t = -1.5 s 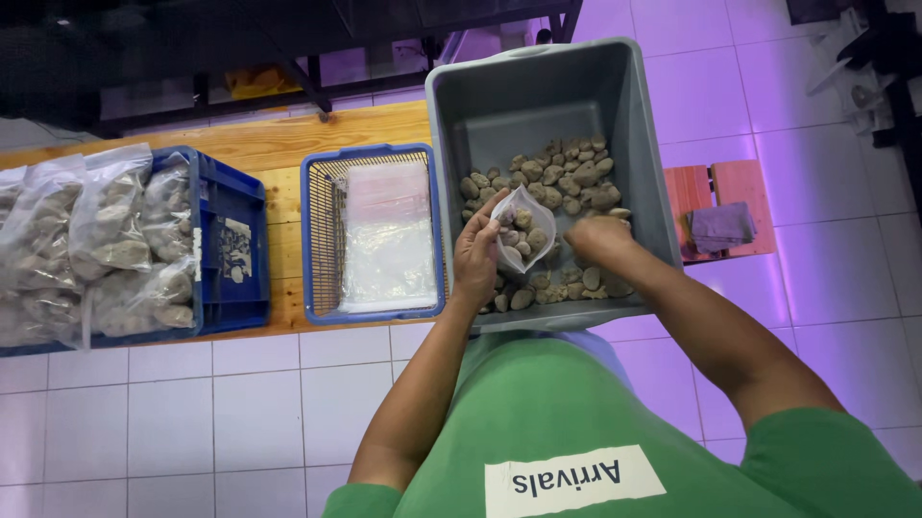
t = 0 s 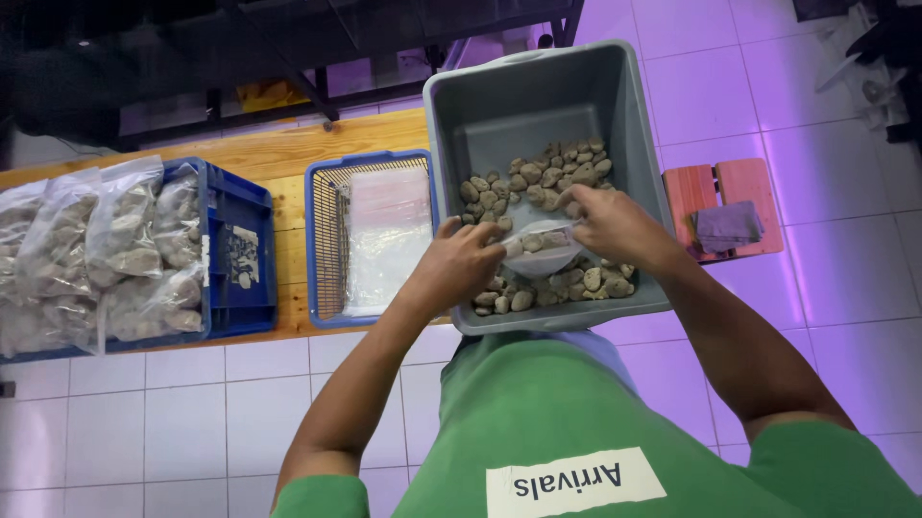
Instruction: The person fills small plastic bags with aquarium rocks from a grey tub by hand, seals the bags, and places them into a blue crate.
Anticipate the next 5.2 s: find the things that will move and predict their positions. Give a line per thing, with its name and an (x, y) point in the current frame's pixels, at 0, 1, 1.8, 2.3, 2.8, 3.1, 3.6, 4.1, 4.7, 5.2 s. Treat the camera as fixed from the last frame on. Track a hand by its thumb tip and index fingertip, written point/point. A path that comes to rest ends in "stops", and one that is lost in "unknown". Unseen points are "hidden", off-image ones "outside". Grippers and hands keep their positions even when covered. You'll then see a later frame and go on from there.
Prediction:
clear zip bag of rocks: (540, 250) (527, 237) (529, 229) (541, 242) (549, 244) (545, 244) (549, 242) (551, 245) stops
left hand: (498, 263)/(498, 257) (486, 251)/(487, 247) (532, 260)/(521, 198) (551, 242)/(532, 205) (531, 214)/(531, 213) (511, 209)/(510, 213) (507, 208)/(506, 218) (532, 213)/(525, 217) (546, 221)/(523, 209) (547, 225)/(526, 210)
right hand: (579, 237)/(560, 210) (557, 217)/(570, 212) (559, 201)/(567, 164) (545, 207)/(544, 206) (559, 199)/(558, 202) (573, 199)/(575, 202) (584, 197)/(588, 199) (569, 208)/(570, 203) (555, 216)/(571, 192) (557, 224)/(570, 186)

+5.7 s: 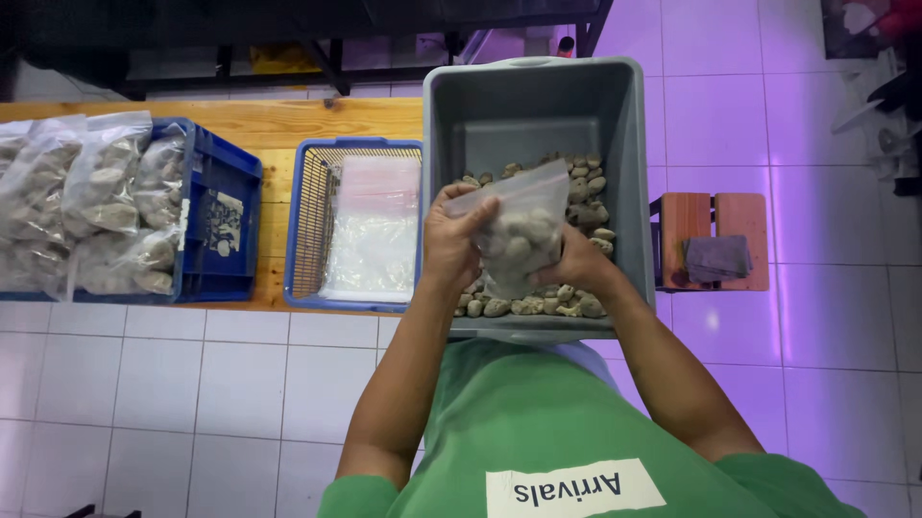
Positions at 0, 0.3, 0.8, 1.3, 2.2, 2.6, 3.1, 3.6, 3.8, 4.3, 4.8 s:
clear zip bag of rocks: (517, 233) (461, 225) (308, 232) (285, 237) (83, 240) (49, 234) outside outside outside outside outside
left hand: (494, 200)/(473, 189) (431, 199)/(443, 179) (298, 209)/(302, 198) (293, 249)/(286, 207) (35, 281)/(80, 206) (6, 278)/(23, 204) outside outside outside outside outside
right hand: (520, 281)/(519, 219) (462, 261)/(471, 203) (287, 283)/(321, 223) (274, 299)/(285, 244) (88, 283)/(100, 246) (75, 252)/(91, 225) outside/(17, 207) outside outside outside outside

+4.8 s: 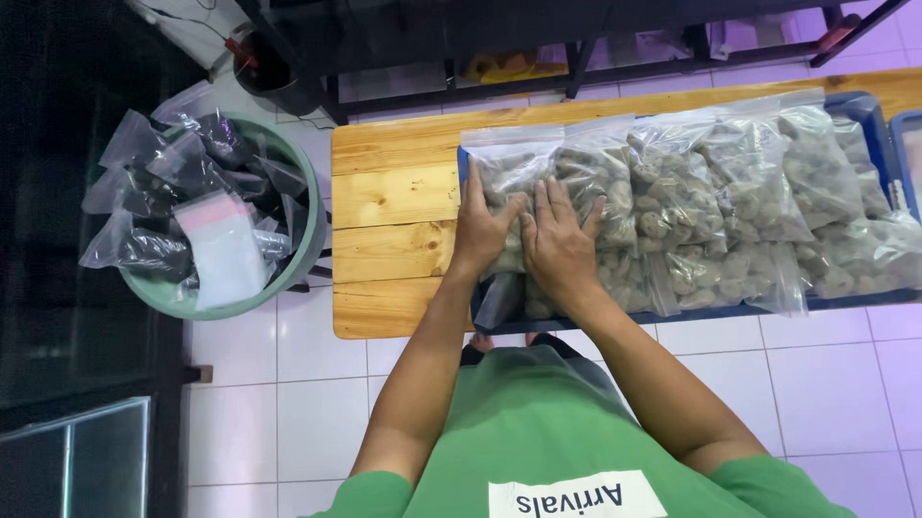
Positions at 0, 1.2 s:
left hand: (523, 198)/(473, 157) (534, 206)/(522, 169)

